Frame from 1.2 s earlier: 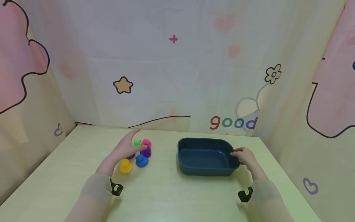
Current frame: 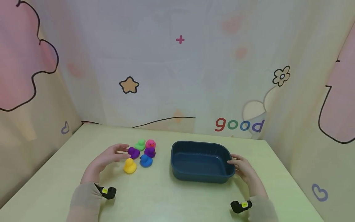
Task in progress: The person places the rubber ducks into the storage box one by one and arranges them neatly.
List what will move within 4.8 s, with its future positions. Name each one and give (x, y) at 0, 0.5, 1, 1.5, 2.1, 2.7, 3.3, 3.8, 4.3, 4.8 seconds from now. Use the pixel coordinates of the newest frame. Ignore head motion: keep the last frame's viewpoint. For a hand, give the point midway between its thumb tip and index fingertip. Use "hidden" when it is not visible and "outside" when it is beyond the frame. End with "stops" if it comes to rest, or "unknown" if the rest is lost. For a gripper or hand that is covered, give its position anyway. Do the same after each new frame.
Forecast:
dark blue storage box: (202, 162) (195, 164) stops
yellow rubber duck: (130, 166) (130, 166) (130, 166) (129, 159) (125, 154) (127, 162) (129, 163) stops
left hand: (135, 148) (136, 157) (137, 160) (135, 154) (132, 150) (134, 158) (134, 161) (132, 158) (133, 160) (134, 160)

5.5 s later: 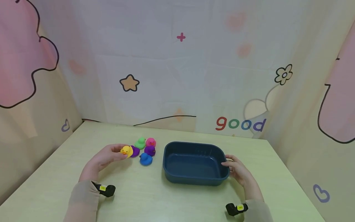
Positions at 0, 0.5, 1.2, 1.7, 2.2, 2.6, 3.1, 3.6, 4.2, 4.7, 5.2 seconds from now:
yellow rubber duck: (126, 152) (134, 148) (173, 140) (204, 149) (212, 156) (213, 158) (213, 160) stops
left hand: (134, 148) (141, 144) (176, 138) (206, 145) (214, 152) (215, 155) (214, 157) (211, 158) (193, 143) (152, 131) (137, 140)

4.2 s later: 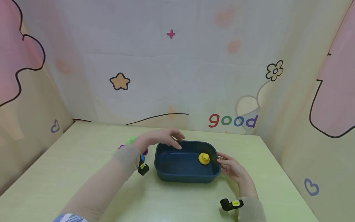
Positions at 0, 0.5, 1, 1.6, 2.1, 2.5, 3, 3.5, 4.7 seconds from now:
purple rubber duck: (121, 147) (121, 147) (121, 147) (125, 150) (124, 150) (121, 147) (119, 148) (120, 147) (153, 137)
left hand: (184, 141) (143, 130) (129, 139) (132, 144) (132, 145) (129, 144) (128, 145) (131, 143) (159, 135)

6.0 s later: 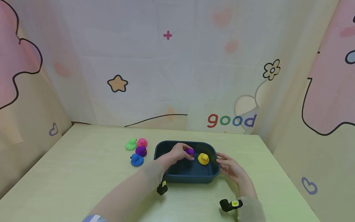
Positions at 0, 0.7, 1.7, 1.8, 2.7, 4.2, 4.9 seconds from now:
left hand: (194, 151) (194, 156) (187, 145) (181, 140) (139, 133) (136, 138) (135, 137)

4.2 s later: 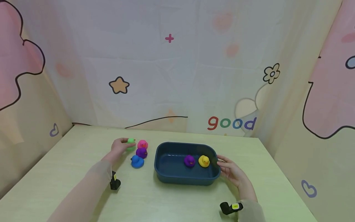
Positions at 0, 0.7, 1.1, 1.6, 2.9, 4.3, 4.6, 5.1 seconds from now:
green rubber duck: (131, 144) (130, 142) (130, 145) (131, 151) (130, 150) (141, 135) (149, 134) (164, 136)
left hand: (137, 140) (135, 138) (137, 142) (138, 147) (138, 148) (148, 133) (156, 132) (169, 135)

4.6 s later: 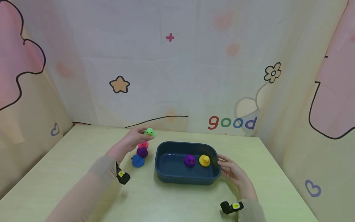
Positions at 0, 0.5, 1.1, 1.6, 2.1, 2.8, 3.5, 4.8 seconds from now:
green rubber duck: (150, 133) (165, 135) (181, 147) (180, 152) (179, 158) stops
left hand: (156, 132) (170, 134) (185, 146) (184, 151) (184, 156) (179, 156) (160, 137) (149, 149)

